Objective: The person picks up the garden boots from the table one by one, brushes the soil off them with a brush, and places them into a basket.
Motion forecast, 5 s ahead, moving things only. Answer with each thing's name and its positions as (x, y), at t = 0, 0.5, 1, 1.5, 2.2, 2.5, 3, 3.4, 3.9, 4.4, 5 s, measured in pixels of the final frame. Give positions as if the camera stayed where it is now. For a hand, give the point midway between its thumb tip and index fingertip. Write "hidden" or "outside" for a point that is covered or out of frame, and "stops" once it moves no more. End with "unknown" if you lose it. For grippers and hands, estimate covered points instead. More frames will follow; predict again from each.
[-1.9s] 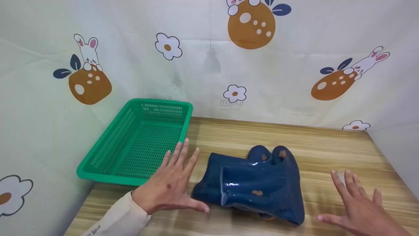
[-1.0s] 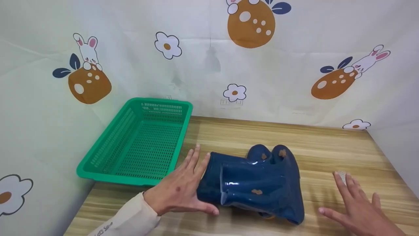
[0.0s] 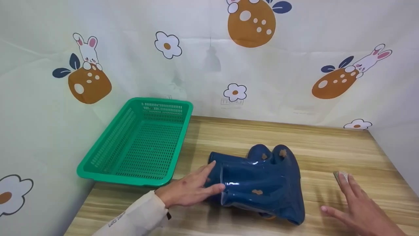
pale green scrubbing brush: (350, 193) (350, 193) (350, 193) (350, 193) (350, 193) (351, 195) (350, 195) (349, 194) (344, 192) (342, 184) (341, 178)
left hand: (215, 173) (218, 172) (220, 171) (223, 173) (223, 170) (223, 169) (226, 168) (229, 166) (232, 166) stops
right hand: (328, 191) (331, 191) (337, 193) (342, 194) (347, 196) (350, 198) (354, 202) (351, 210) (349, 208) (351, 194) (353, 190)

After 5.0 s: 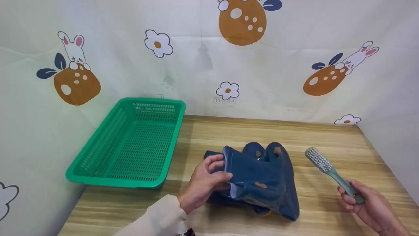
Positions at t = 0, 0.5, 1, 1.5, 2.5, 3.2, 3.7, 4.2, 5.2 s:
pale green scrubbing brush: (333, 174) (335, 172) (334, 172) (330, 173) (325, 175) (312, 181) (301, 186) (292, 185) (288, 186)
left hand: (225, 168) (224, 169) (226, 167) (229, 166) (232, 172) (232, 170) stops
right hand: (344, 184) (344, 185) (338, 188) (338, 187) (339, 191) (324, 193) (314, 195) (304, 194) (302, 195)

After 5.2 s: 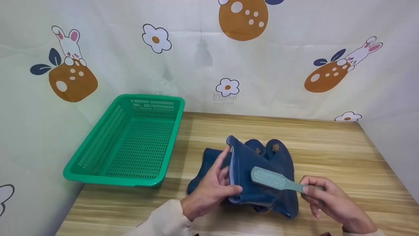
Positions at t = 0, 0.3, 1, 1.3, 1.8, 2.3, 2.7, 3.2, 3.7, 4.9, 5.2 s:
pale green scrubbing brush: (289, 184) (302, 189) (292, 187) (300, 186) (293, 186) (290, 184) (303, 183) (292, 186) (292, 185) (317, 187) (310, 180)
right hand: (303, 193) (315, 199) (306, 197) (313, 196) (306, 196) (304, 194) (316, 195) (305, 196) (307, 195) (330, 198) (324, 192)

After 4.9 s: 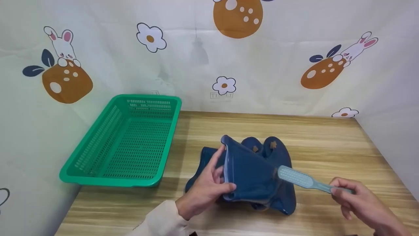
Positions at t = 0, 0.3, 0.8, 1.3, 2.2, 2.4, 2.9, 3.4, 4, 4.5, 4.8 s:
pale green scrubbing brush: (315, 184) (307, 176) (326, 185) (316, 184) (309, 173) (313, 165) (300, 147) (296, 146) (295, 141) stops
right hand: (328, 194) (321, 188) (339, 197) (330, 196) (322, 184) (327, 176) (311, 156) (305, 154) (303, 148) stops

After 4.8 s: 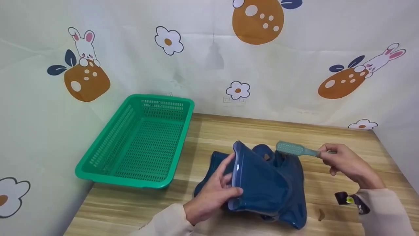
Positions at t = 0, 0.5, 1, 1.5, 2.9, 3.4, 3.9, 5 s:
dark blue rubber boot: (270, 184) (272, 183) (287, 181) (282, 176) (272, 200) (269, 198) (267, 196) (266, 196)
pale green scrubbing brush: (306, 151) (309, 152) (333, 154) (341, 159) (329, 186) (328, 192) (324, 191) (338, 189)
left hand: (236, 172) (240, 170) (282, 159) (280, 147) (271, 178) (265, 176) (262, 174) (259, 172)
right hand: (315, 159) (318, 161) (341, 166) (351, 172) (342, 194) (343, 201) (338, 199) (353, 197)

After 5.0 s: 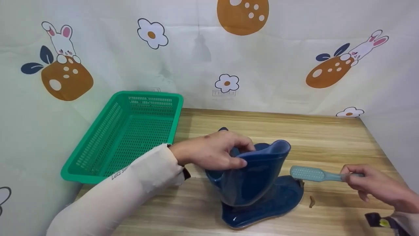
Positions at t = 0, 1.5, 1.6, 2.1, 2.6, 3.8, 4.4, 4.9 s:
dark blue rubber boot: (255, 187) (255, 187) (255, 187) (255, 187) (264, 192) (290, 199) (283, 197) (266, 185)
pale green scrubbing brush: (327, 176) (334, 195) (326, 195) (346, 195) (342, 192) (359, 187) (358, 189) (351, 185)
left hand: (248, 164) (248, 163) (247, 163) (250, 164) (267, 173) (294, 170) (299, 163) (273, 153)
right hand: (341, 183) (348, 201) (341, 201) (360, 202) (356, 199) (373, 197) (371, 198) (363, 194)

